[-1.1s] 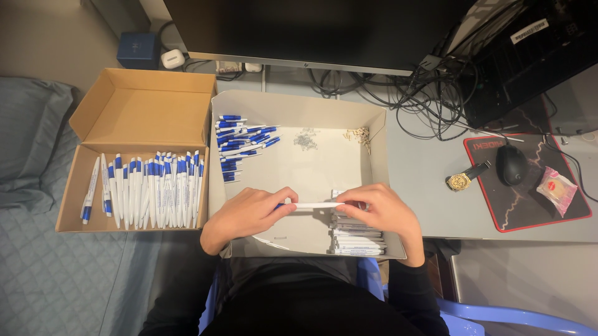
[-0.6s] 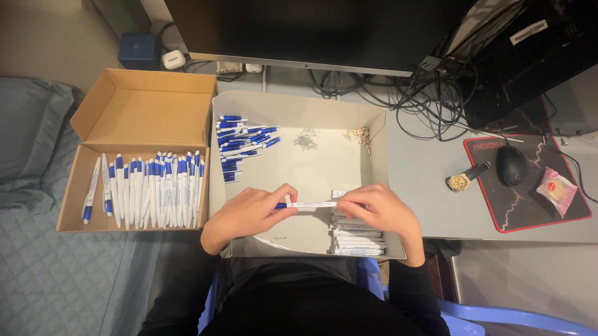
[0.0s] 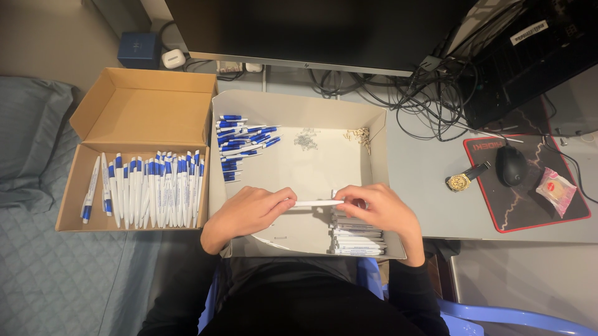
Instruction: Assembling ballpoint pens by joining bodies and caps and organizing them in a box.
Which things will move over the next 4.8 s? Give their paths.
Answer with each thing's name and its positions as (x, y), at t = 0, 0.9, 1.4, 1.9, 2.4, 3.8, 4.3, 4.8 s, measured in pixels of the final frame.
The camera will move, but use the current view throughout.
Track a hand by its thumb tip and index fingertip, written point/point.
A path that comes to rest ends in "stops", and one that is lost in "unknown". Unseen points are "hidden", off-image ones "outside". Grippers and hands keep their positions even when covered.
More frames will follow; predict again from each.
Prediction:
right hand: (342, 208)/(334, 203) (341, 203)/(340, 214) (341, 207)/(335, 208) (340, 204)/(343, 217) (341, 209)/(334, 205) (340, 209)/(335, 209) (338, 215)/(332, 206) (339, 208)/(335, 212)

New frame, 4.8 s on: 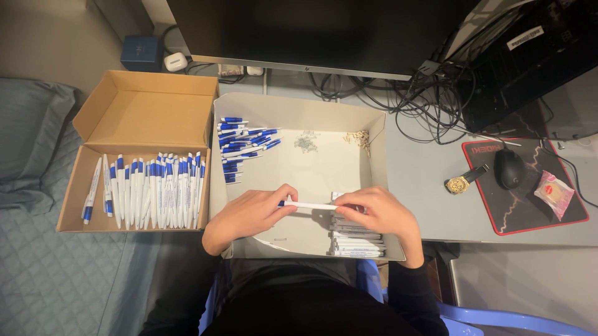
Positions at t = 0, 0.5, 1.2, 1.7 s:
white ballpoint pen with blue cap: (307, 205) (307, 204) (287, 198) (164, 162)
left hand: (291, 212)/(292, 204) (292, 203)/(288, 203) (277, 204)/(277, 190) (149, 144)/(120, 119)

